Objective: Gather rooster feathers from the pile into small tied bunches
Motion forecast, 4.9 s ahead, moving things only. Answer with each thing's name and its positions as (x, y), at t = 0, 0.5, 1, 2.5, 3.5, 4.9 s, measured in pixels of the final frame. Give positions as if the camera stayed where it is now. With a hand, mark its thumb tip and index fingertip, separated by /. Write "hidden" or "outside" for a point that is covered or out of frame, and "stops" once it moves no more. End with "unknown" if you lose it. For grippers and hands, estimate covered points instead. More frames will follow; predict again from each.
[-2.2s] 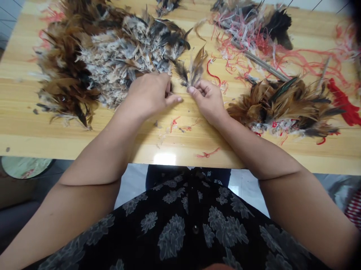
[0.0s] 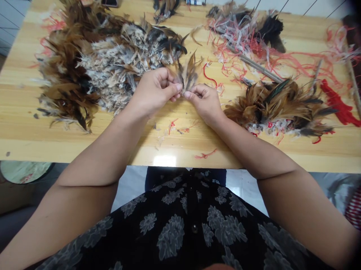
small bunch of brown rooster feathers: (187, 76) (189, 76) (188, 76) (195, 70) (192, 72) (188, 77)
left hand: (195, 84)/(175, 87) (196, 85)/(176, 86) (201, 91)/(176, 91) (175, 90)/(173, 95) (184, 80)/(171, 81) (177, 89)/(177, 92)
right hand: (169, 87)/(190, 99) (169, 88)/(191, 99) (169, 95)/(190, 101) (183, 81)/(192, 95) (178, 81)/(194, 96) (176, 91)/(193, 99)

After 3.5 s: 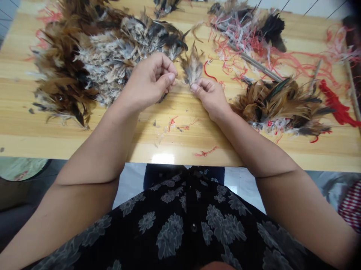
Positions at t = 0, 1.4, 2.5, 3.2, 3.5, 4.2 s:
small bunch of brown rooster feathers: (192, 69) (189, 75) (191, 72) (185, 71) (181, 70) (185, 71)
left hand: (184, 76)/(172, 78) (178, 86)/(177, 89) (180, 73)/(168, 68) (202, 86)/(182, 89) (198, 83)/(181, 88) (176, 81)/(164, 76)
right hand: (178, 77)/(194, 93) (176, 89)/(193, 96) (178, 85)/(191, 95) (181, 93)/(188, 99) (177, 92)/(186, 98) (177, 87)/(188, 97)

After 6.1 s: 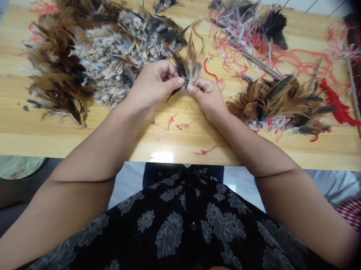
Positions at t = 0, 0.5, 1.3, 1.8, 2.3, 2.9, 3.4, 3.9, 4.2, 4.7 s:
small bunch of brown rooster feathers: (190, 70) (194, 65) (190, 68) (187, 73) (195, 66) (190, 67) (183, 65) (191, 63) stops
left hand: (192, 79)/(172, 81) (183, 88)/(177, 86) (171, 87)/(174, 88) (178, 91)/(175, 89) (174, 65)/(165, 72) (199, 84)/(181, 88) (199, 82)/(180, 86) (168, 78)/(157, 78) (156, 96)/(149, 96) (157, 92)/(157, 94)
right hand: (176, 79)/(188, 93) (183, 77)/(188, 91) (177, 80)/(190, 94) (171, 89)/(190, 97) (178, 78)/(191, 92) (173, 86)/(190, 96) (171, 87)/(188, 97) (181, 80)/(188, 94) stops

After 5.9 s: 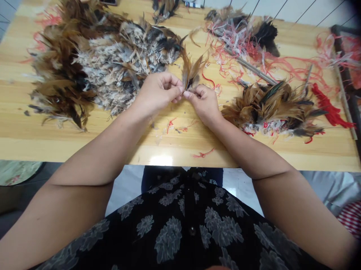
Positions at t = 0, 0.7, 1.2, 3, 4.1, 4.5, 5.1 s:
left hand: (186, 91)/(179, 90) (195, 86)/(177, 81) (180, 82)/(175, 75) (179, 93)/(175, 88) (187, 86)/(177, 87) (183, 86)/(175, 87) (183, 90)/(175, 89)

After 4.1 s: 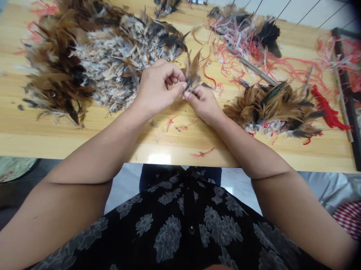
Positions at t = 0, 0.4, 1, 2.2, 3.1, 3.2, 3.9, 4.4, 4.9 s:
small bunch of brown rooster feathers: (192, 73) (190, 74) (190, 74) (192, 71) (191, 74) (190, 75) (173, 69) (174, 69) (178, 68)
left hand: (188, 84)/(178, 84) (184, 84)/(176, 85) (184, 88)/(176, 87) (189, 60)/(184, 65) (196, 90)/(180, 96) (196, 91)/(179, 96) (188, 74)/(174, 82) (190, 75)/(174, 83) (194, 80)/(180, 87)
right hand: (172, 90)/(181, 100) (170, 91)/(181, 99) (171, 92)/(180, 99) (179, 81)/(183, 96) (171, 96)/(177, 103) (174, 97)/(178, 102) (170, 92)/(180, 97) (171, 89)/(180, 98) (171, 87)/(182, 98)

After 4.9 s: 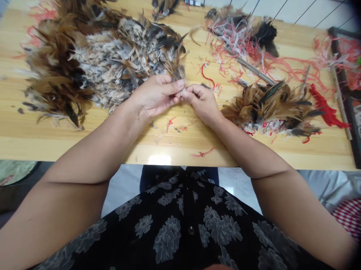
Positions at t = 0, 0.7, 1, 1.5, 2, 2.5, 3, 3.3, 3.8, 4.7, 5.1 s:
small bunch of brown rooster feathers: (176, 70) (178, 69) (180, 72) (179, 74) (175, 68) (179, 75) (182, 70) (186, 71) (185, 69) (192, 66) (195, 65)
right hand: (169, 88)/(181, 99) (172, 89)/(180, 100) (170, 96)/(180, 103) (172, 89)/(186, 102) (177, 88)/(182, 102) (170, 99)/(180, 103) (169, 89)/(184, 100) (170, 88)/(182, 103) (172, 84)/(186, 102) (181, 80)/(189, 97) (181, 77)/(188, 95)

